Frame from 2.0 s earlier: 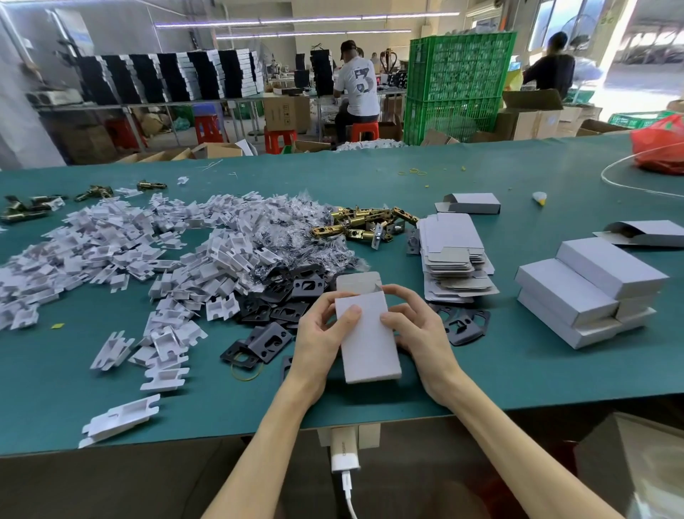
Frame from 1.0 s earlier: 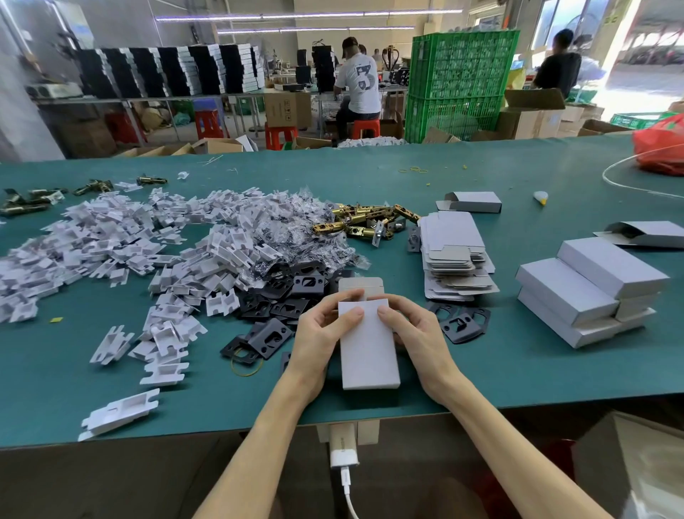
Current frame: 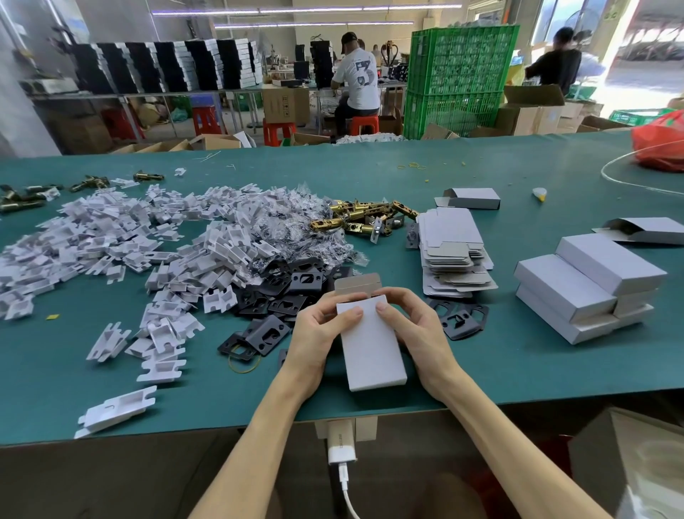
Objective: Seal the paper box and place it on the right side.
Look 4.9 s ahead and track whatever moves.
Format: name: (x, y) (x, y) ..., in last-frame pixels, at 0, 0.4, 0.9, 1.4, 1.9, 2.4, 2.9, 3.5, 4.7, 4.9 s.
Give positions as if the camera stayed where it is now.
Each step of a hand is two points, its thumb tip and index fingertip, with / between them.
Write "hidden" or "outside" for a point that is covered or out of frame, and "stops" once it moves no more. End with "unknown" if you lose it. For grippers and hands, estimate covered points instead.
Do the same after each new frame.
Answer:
white paper box: (371, 341) (359, 332) (377, 304) (381, 308) (375, 310) (377, 312) (367, 310) (359, 309) (555, 268) (562, 265)
left hand: (360, 309)/(363, 298) (349, 302)/(329, 262) (325, 280)/(327, 309) (348, 296)/(343, 290) (336, 293)/(346, 279) (335, 298)/(351, 292) (340, 304)/(348, 289) (325, 297)/(320, 278) (341, 298)/(359, 296) (339, 299)/(359, 298)
right hand: (379, 304)/(376, 299) (369, 302)/(374, 288) (403, 289)/(399, 293) (412, 283)/(401, 277) (408, 285)/(404, 269) (412, 286)/(404, 272) (387, 296)/(392, 279) (345, 343)/(393, 277) (535, 275)/(563, 257) (547, 270)/(572, 255)

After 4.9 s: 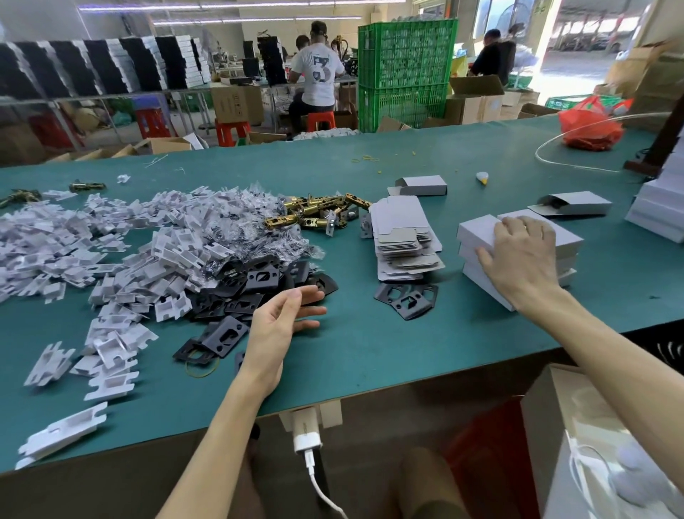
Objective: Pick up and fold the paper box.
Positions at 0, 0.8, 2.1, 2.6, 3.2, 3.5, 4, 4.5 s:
white folding paper box: (399, 214) (401, 218) (273, 302) (276, 299) (270, 302) (269, 302) (285, 294) (274, 298)
left hand: (294, 293)/(314, 290) (297, 295)/(316, 297) (274, 278)/(298, 272) (268, 278)/(303, 269) (254, 283)/(301, 279) (227, 276)/(300, 289) (275, 277)/(302, 277) (271, 288)/(293, 284)
right hand: (484, 246)/(504, 231) (400, 228)/(412, 239) (304, 323)/(302, 302) (312, 321)/(308, 305) (295, 322)/(300, 307) (282, 331)/(299, 300) (308, 301)/(300, 294) (287, 323)/(292, 299)

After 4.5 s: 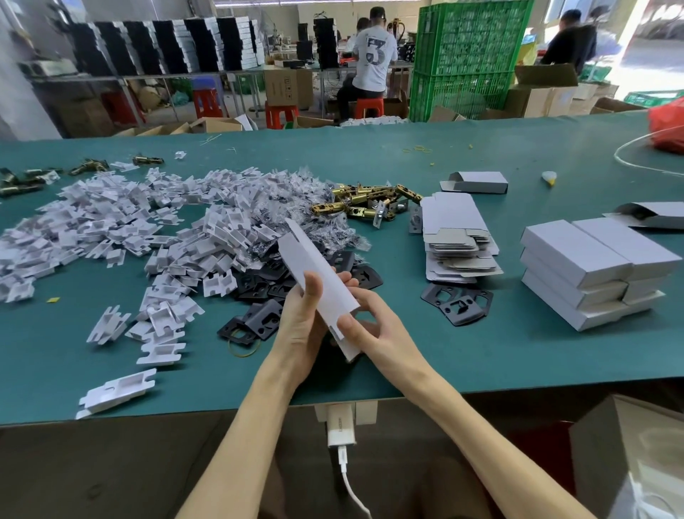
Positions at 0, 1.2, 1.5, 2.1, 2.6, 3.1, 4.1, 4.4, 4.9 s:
white folding paper box: (322, 288) (353, 297) (357, 305) (351, 319) (371, 331) (370, 338) (376, 347) (379, 347) (386, 351)
left hand: (324, 279)/(340, 275) (333, 280)/(347, 283) (335, 280)/(341, 271) (337, 277)/(333, 250) (351, 287)/(353, 275) (353, 286)/(359, 278) (349, 291)/(364, 293) (349, 290)/(367, 288) (356, 295)/(368, 292)
right hand: (337, 316)/(338, 290) (382, 291)/(371, 309) (382, 290)/(378, 277) (373, 289)/(395, 252) (385, 286)/(381, 268) (383, 287)/(376, 289) (383, 290)/(371, 296) (384, 289)/(374, 291) (388, 287)/(389, 296)

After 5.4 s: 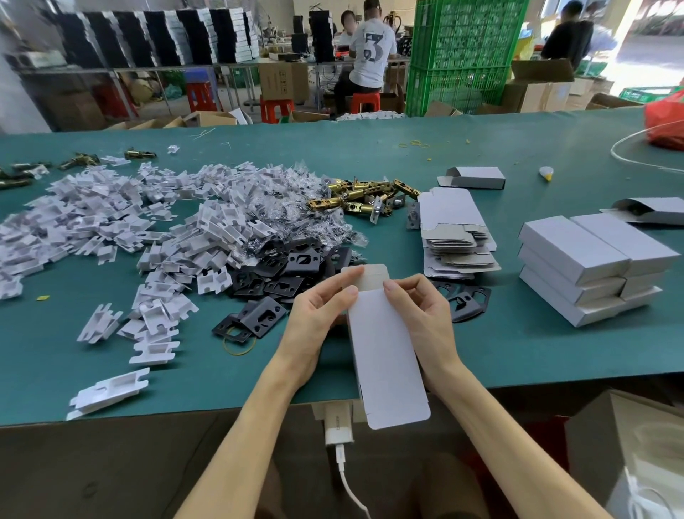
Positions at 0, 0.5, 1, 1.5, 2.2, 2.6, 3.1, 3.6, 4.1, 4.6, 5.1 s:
white folding paper box: (385, 349) (385, 349) (382, 338) (339, 289) (375, 282) (374, 282) (375, 281) (376, 280) (372, 276) (351, 283) (350, 293)
left hand: (356, 291)/(362, 271) (355, 291)/(366, 284) (346, 286)/(350, 265) (282, 267)/(285, 264) (323, 275)/(319, 259) (317, 277)/(316, 265) (314, 279)/(316, 260) (329, 286)/(320, 256) (329, 277)/(318, 250) (294, 270)/(305, 255) (291, 270)/(312, 268)
right hand: (386, 284)/(388, 296) (386, 286)/(385, 292) (385, 278)/(388, 279) (360, 305)/(361, 289) (407, 278)/(396, 277) (408, 279)/(396, 279) (402, 280)/(391, 279) (394, 283)/(384, 283) (390, 287)/(381, 284) (379, 302)/(383, 247) (371, 318)/(369, 256)

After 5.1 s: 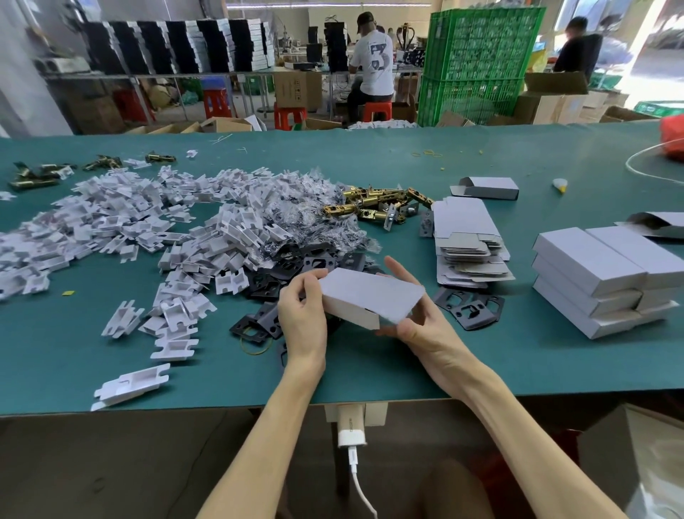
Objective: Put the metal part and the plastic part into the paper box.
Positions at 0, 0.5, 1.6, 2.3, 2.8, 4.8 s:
white folding paper box: (367, 296) (388, 285) (347, 270) (364, 281) (370, 283) (369, 285)
brass door latch: hidden hidden (392, 204) (406, 181) (368, 231) hidden
small white plastic part: (223, 284) (223, 284) (223, 284) (223, 284) (223, 284) (278, 228)
left hand: (308, 273)/(328, 271) (357, 276)/(372, 284) (338, 269)/(338, 279) (355, 275)/(348, 275) (365, 287)/(349, 268) (355, 282)/(357, 285)
right hand: (390, 321)/(385, 261) (390, 291)/(383, 282) (385, 238)/(385, 223) (392, 188)/(412, 183) (368, 230)/(371, 206) (281, 217)/(278, 208)

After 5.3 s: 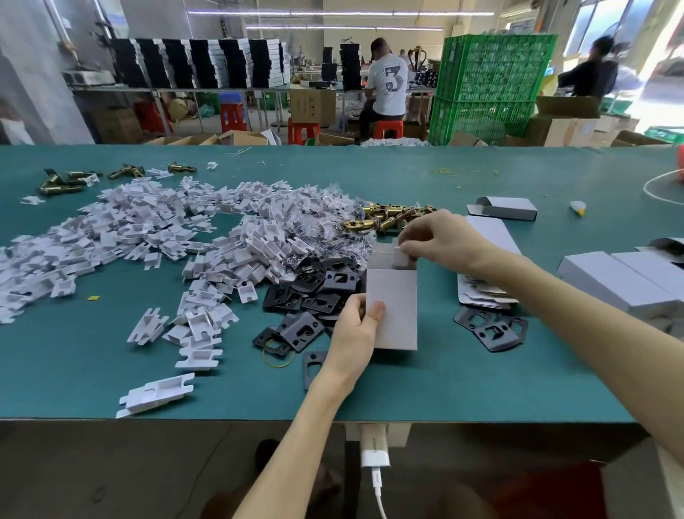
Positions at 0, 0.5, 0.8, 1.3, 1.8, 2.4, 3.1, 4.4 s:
black plate with cutouts: (340, 279) (340, 279) (340, 279) (340, 281) (361, 223) (388, 260) hidden hidden
left hand: (380, 300)/(382, 302) (382, 300)/(381, 300) (381, 299)/(381, 294) (382, 307)/(382, 291) (386, 302)/(384, 302) (385, 302)/(383, 303) (385, 301)/(381, 299) (371, 295)/(370, 295)
right hand: (405, 245)/(400, 247) (394, 245)/(392, 244) (334, 259)/(335, 261) (340, 271)/(331, 262) (369, 214)/(364, 208) (399, 255)/(375, 250) (388, 263)/(391, 271) (387, 246)/(381, 246)

